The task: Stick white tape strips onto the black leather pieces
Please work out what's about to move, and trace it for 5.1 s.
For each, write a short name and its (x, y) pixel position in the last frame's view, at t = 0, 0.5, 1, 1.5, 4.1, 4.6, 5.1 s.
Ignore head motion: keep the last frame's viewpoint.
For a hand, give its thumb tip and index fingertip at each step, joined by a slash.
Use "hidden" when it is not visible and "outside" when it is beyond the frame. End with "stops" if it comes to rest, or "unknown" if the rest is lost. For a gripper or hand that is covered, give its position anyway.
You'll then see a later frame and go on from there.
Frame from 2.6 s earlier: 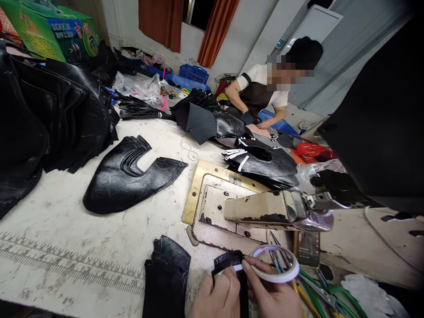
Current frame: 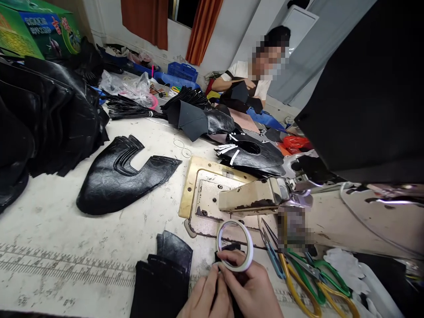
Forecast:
white tape roll: (235, 246) (255, 246) (258, 242) (262, 241) (256, 254) (252, 253) (281, 254)
left hand: (219, 302)/(223, 285) (225, 296)/(225, 285) (228, 289)/(228, 274) (232, 275)/(232, 266) unknown
right hand: (222, 262)/(216, 256) (234, 253)/(234, 257) (236, 246)/(234, 243) (238, 247)/(237, 247) (233, 260)/(231, 257) (230, 260)/(225, 256) (254, 249)/(250, 246)

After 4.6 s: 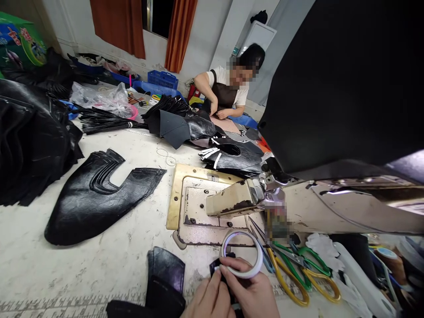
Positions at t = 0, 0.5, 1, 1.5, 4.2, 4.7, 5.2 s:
white tape roll: (241, 254) (267, 249) (270, 257) (270, 259) (237, 249) (237, 248) (256, 239)
left hand: (221, 301)/(225, 284) (228, 296)/(229, 285) (232, 296)/(231, 274) (240, 300)/(232, 262) unknown
right hand: (221, 266)/(217, 262) (243, 250)/(240, 246) (242, 256)/(239, 252) (240, 254)/(239, 253) (221, 264)/(217, 258) (221, 264)/(214, 258) (234, 245)/(232, 241)

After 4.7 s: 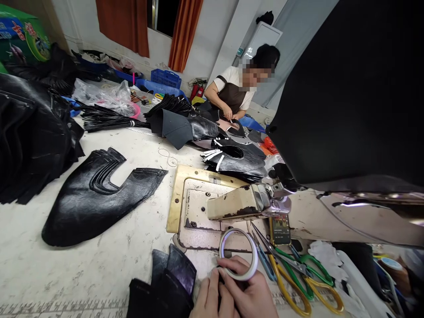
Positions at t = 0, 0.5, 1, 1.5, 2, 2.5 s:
white tape roll: (238, 254) (258, 246) (261, 252) (256, 249) (261, 255) (261, 255)
stack of black leather pieces: (229, 292) (234, 291) (240, 291) (240, 296) (239, 293) (238, 291)
right hand: (221, 270)/(214, 264) (235, 251)/(233, 247) (237, 257)/(237, 253) (239, 256)/(236, 253) (240, 259)/(237, 257) (240, 259)/(235, 258)

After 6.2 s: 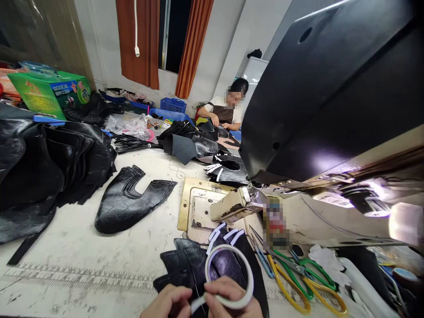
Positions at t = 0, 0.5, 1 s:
fanned stack of black leather pieces: (185, 274) (180, 276) (175, 278)

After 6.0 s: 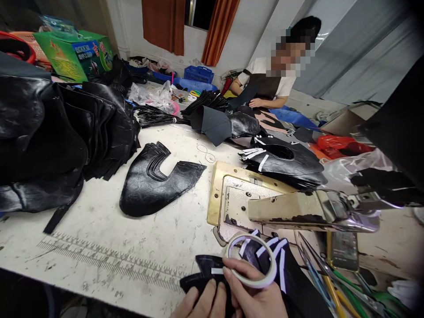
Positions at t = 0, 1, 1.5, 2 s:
white tape roll: (251, 260) (275, 265) (274, 265) (274, 270)
right hand: (223, 267)/(219, 262) (247, 267)/(243, 264) (248, 269)/(245, 266) (247, 272)/(245, 267)

